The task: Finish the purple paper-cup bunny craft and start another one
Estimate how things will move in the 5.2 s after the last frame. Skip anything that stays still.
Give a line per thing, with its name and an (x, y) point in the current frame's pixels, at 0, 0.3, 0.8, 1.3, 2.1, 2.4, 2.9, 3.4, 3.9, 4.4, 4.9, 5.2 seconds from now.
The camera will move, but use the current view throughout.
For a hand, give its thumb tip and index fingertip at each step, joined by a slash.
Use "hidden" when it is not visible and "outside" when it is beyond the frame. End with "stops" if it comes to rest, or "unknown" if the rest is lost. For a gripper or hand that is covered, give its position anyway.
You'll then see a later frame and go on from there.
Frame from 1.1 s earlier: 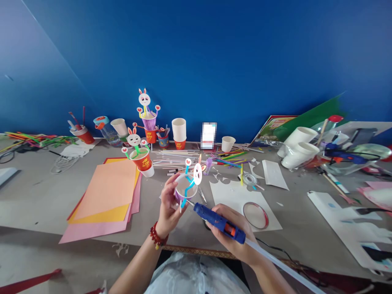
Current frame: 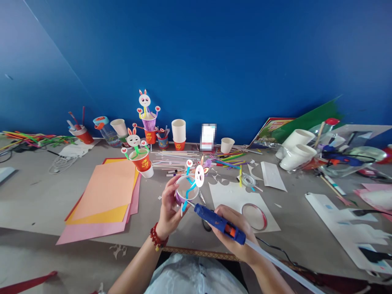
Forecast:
purple paper-cup bunny with blue straw arms: (186, 191) (185, 191) (184, 191) (190, 191) (197, 200) (196, 201) (196, 203) (194, 211) (195, 200) stops
blue hot glue gun: (219, 223) (218, 224) (262, 202) (283, 194) stops
left hand: (188, 204)/(179, 186) (188, 203)/(178, 186) (182, 198)/(173, 182) (187, 203)/(175, 182) (200, 213)/(178, 190) (200, 213)/(178, 189) (190, 215)/(174, 187) (180, 201)/(185, 190) (183, 188)/(188, 179) (183, 183)/(184, 182) (185, 186)/(185, 186) (185, 185)/(188, 186)
right hand: (214, 224)/(218, 227) (215, 225)/(218, 228) (254, 204)/(258, 205) (288, 195)/(288, 192) (213, 207)/(217, 204) (213, 206)/(216, 198) (212, 204)/(212, 200) (209, 209)/(209, 202) (209, 196)/(209, 192) stops

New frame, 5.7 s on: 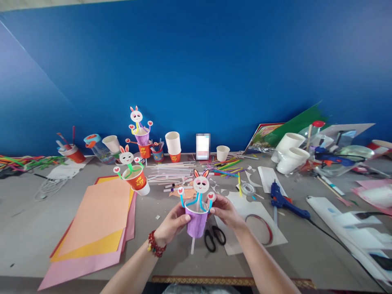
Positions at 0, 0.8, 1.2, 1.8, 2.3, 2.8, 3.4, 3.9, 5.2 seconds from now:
purple paper-cup bunny with blue straw arms: (197, 216) (198, 217) (200, 224) (203, 230) (203, 232) (201, 229) (200, 224) stops
left hand: (189, 217)/(195, 202) (182, 208)/(185, 199) (184, 209)/(185, 206) (187, 228)/(191, 218) (189, 226)/(191, 218) (186, 216)/(188, 212) (185, 210)/(186, 207) stops
right hand: (210, 211)/(209, 206) (212, 213)/(210, 210) (213, 215)/(211, 213) (216, 215)/(214, 215) (216, 217)/(214, 218) (216, 218)/(212, 215) (215, 217)/(212, 215) stops

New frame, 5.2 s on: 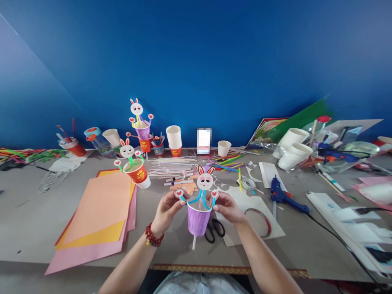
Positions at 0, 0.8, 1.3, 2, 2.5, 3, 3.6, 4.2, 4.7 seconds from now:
left hand: (185, 201)/(186, 199) (186, 201)/(185, 201) (184, 199)/(185, 200) (183, 199)/(185, 200) (183, 199)/(183, 199) (185, 200)/(185, 200) (193, 217)/(198, 199) (192, 219)/(199, 201) (192, 220)/(198, 202)

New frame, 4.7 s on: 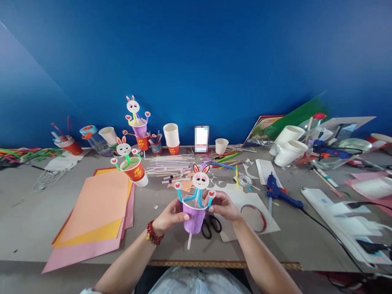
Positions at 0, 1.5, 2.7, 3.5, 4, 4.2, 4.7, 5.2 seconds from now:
purple paper-cup bunny with blue straw arms: (194, 212) (192, 210) (194, 215) (194, 215) (193, 212) (193, 211) (193, 211) (189, 206)
left hand: (188, 217)/(195, 199) (187, 214)/(193, 197) (186, 218)/(197, 201) (185, 218)/(196, 200) (188, 220)/(193, 199) (189, 219)/(192, 199) (189, 217)/(192, 198) (188, 213)/(190, 191)
right hand: (209, 211)/(206, 206) (207, 208)/(206, 203) (205, 211)/(207, 210) (209, 212)/(205, 208) (209, 206)/(205, 202) (208, 204)/(204, 201) (207, 203)/(204, 201) (205, 201)/(202, 198)

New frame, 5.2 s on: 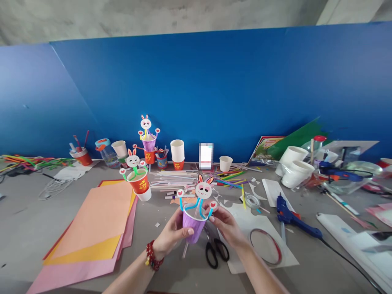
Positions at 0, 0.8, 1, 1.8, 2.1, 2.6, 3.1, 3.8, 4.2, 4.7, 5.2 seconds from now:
purple paper-cup bunny with blue straw arms: (194, 222) (196, 230) (194, 236) (196, 241) (197, 239) (196, 238) (197, 240) (198, 229) (196, 224) stops
left hand: (192, 229)/(195, 205) (203, 212)/(209, 202) (210, 208)/(220, 199) (214, 210)/(225, 198) (214, 210)/(223, 195) (212, 210)/(224, 193) (213, 212)/(227, 194) (163, 193)/(168, 189) (193, 231)/(198, 210) (192, 231)/(196, 209) (192, 232)/(195, 211)
right hand: (210, 217)/(207, 215) (210, 220)/(205, 216) (211, 224)/(207, 223) (214, 228)/(208, 226) (214, 227)/(209, 226) (214, 228)/(211, 226) (213, 229)/(209, 227) (217, 223)/(211, 222) (213, 218)/(208, 219) (209, 218)/(205, 215) (209, 217)/(205, 213)

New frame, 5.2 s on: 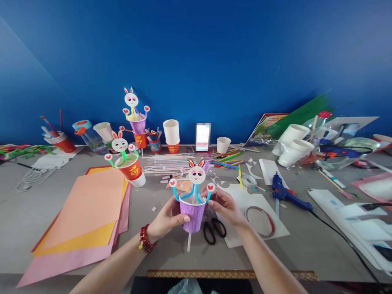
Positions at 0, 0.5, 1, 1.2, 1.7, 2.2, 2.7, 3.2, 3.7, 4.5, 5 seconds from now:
purple paper-cup bunny with blue straw arms: (192, 212) (193, 213) (194, 215) (194, 215) (194, 216) (194, 215) (195, 214) (194, 212) (197, 216) (198, 206) (197, 195)
left hand: (190, 217)/(193, 196) (190, 219)/(194, 194) (189, 218)/(195, 200) (189, 219)/(196, 200) (188, 219)/(195, 199) (188, 220)/(194, 199) (190, 222)/(194, 199) (185, 213)/(191, 193) (179, 205)/(188, 194) (180, 207)/(185, 199) (183, 208)/(186, 198)
right hand: (208, 202)/(204, 197) (210, 204)/(206, 202) (211, 206)/(208, 205) (211, 206)/(208, 206) (211, 207)/(207, 205) (211, 208)/(207, 203) (210, 206)/(207, 203) (211, 204)/(207, 202) (213, 204)/(209, 202) (210, 211)/(202, 187) (200, 210)/(205, 179)

